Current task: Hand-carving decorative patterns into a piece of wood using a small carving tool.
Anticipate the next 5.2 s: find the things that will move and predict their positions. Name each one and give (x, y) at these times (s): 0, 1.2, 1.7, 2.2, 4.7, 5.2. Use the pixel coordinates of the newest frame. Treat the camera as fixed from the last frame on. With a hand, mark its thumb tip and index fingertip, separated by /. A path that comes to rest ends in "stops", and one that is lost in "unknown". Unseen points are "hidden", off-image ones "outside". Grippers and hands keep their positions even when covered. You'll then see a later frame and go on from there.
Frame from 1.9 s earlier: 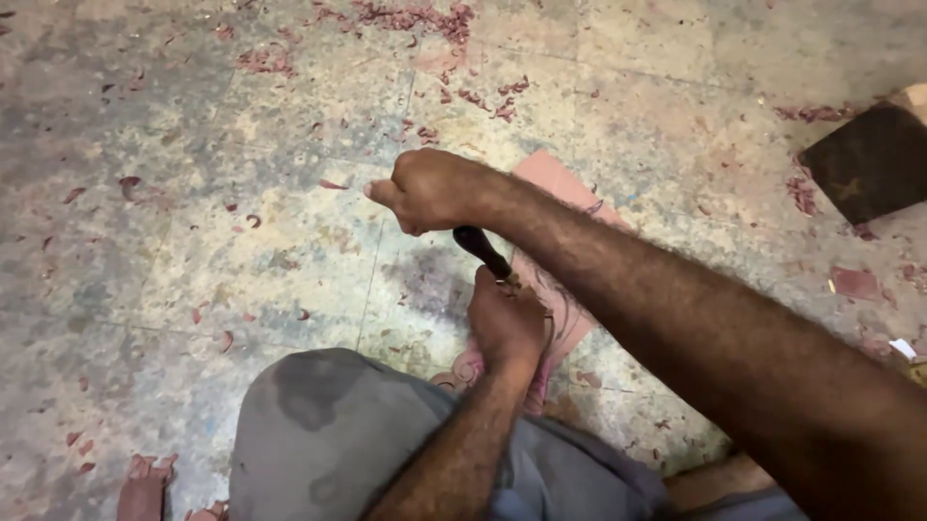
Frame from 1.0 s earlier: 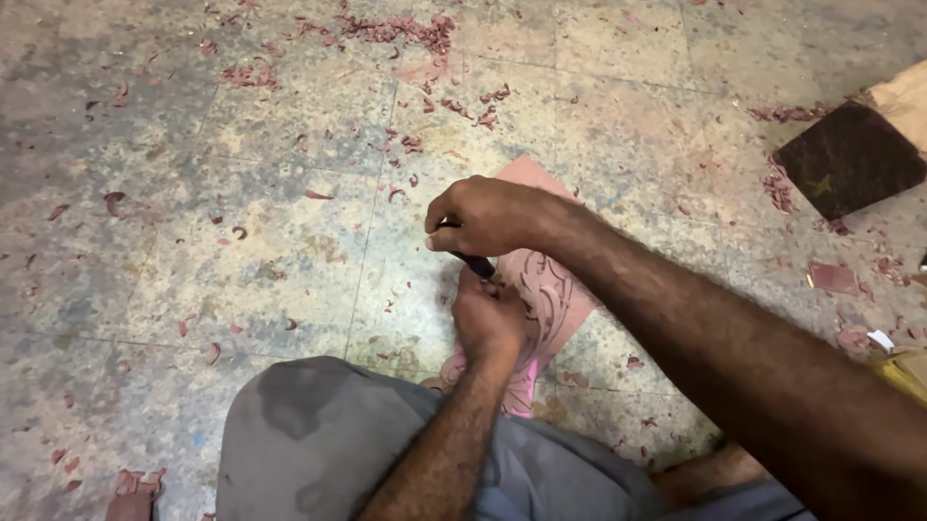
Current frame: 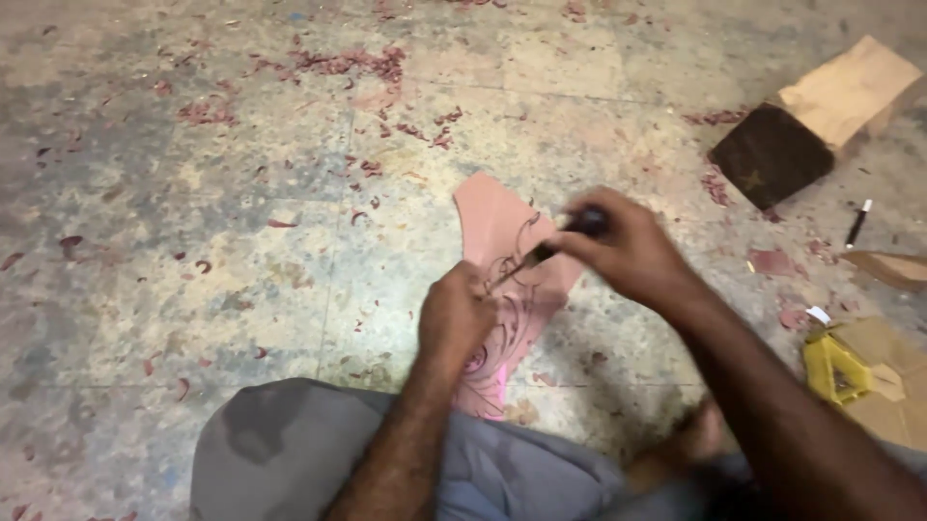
black-handled carving chisel: (532, 258) (613, 290) (617, 296) (605, 302) (623, 291) (603, 288)
left hand: (494, 300)/(481, 278) (169, 495)/(174, 450) (152, 480)/(153, 440) (164, 480)/(152, 430) outside unknown
right hand: (558, 243)/(566, 219) (619, 318)/(612, 309) (625, 322)/(619, 313) (610, 328)/(610, 330) (624, 319)/(623, 323) (608, 315)/(603, 315)

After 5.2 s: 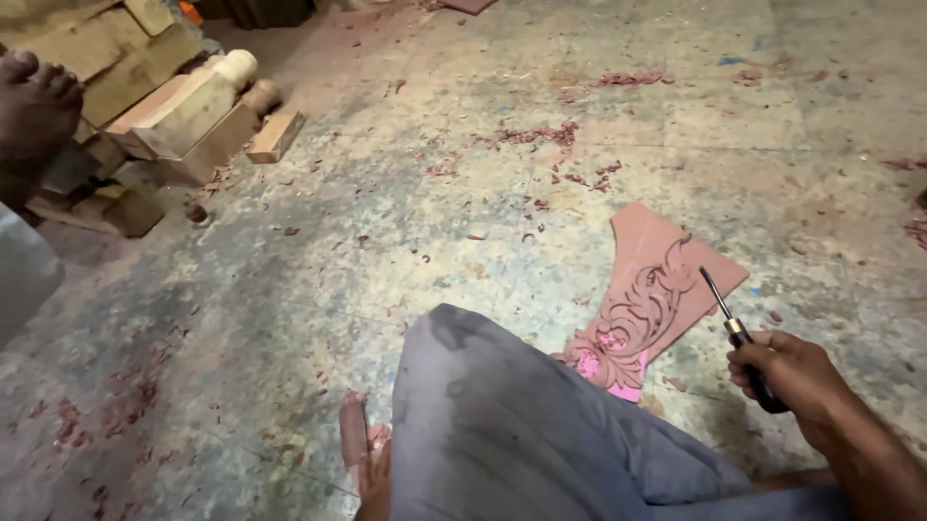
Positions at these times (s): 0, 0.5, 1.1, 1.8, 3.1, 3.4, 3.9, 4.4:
black-handled carving chisel: (734, 327) (743, 358) (733, 365) (720, 358) (730, 360) (723, 364) (664, 357) (650, 376)
right hand: (739, 354)/(736, 356) (747, 390)/(745, 388) (738, 395)/(735, 388) (726, 388)/(723, 380) (732, 387)/(733, 379) (726, 392)/(726, 384) (673, 374)/(663, 377) (658, 392)/(638, 391)

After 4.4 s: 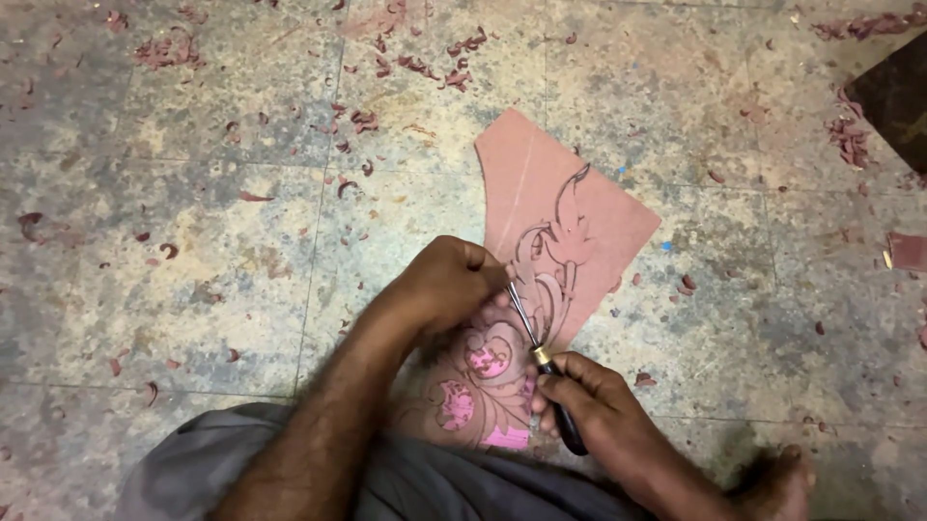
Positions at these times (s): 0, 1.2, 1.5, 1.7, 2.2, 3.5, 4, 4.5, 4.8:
black-handled carving chisel: (540, 356) (568, 365) (568, 371) (566, 372) (567, 370) (568, 366) (568, 365) (570, 363) (570, 375)
left hand: (503, 280)/(500, 302) (541, 334)/(479, 259) (550, 334)/(479, 257) stops
right hand: (550, 382)/(524, 378) (574, 393)/(571, 352) (570, 400)/(562, 359) (571, 399)/(563, 356) (571, 395)/(567, 355) (577, 393)/(569, 346) (578, 391)/(571, 347) (578, 389)/(567, 344) (579, 397)/(567, 350)

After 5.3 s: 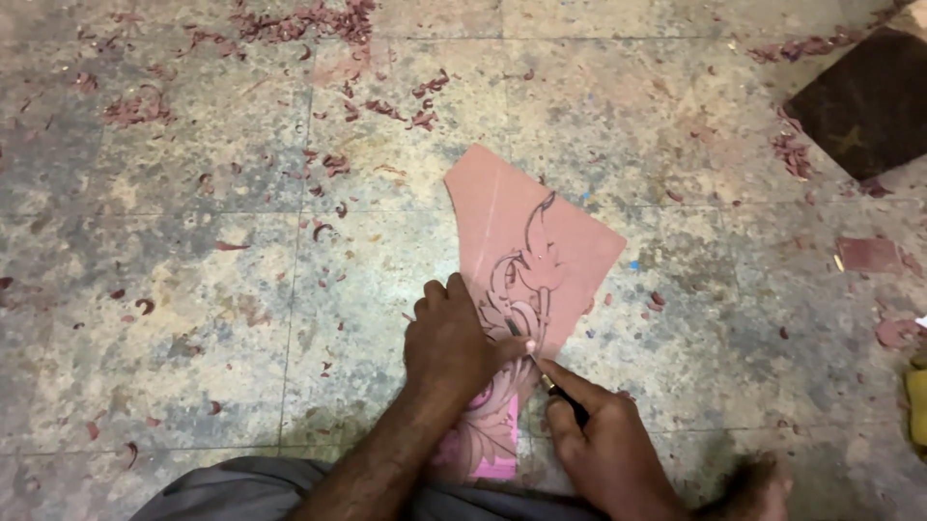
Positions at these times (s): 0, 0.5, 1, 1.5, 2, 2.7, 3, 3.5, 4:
black-handled carving chisel: (547, 382) (541, 374) (549, 377) (547, 381) (539, 363) (542, 370) (531, 350) (548, 372) (544, 369)
left hand: (528, 352)/(458, 292) (523, 345)/(458, 295) (527, 358)/(457, 292) (526, 347)/(456, 287) (523, 339)/(457, 291) (528, 346)/(457, 291) (517, 330)/(458, 288) (525, 340)/(455, 287) (524, 344)/(457, 289)
right hand: (552, 403)/(544, 364) (546, 391)/(537, 355) (557, 396)/(546, 357) (555, 404)/(543, 362) (546, 387)/(533, 345) (548, 392)/(536, 352) (541, 371)/(528, 326) (559, 395)/(542, 357) (551, 391)/(541, 358)

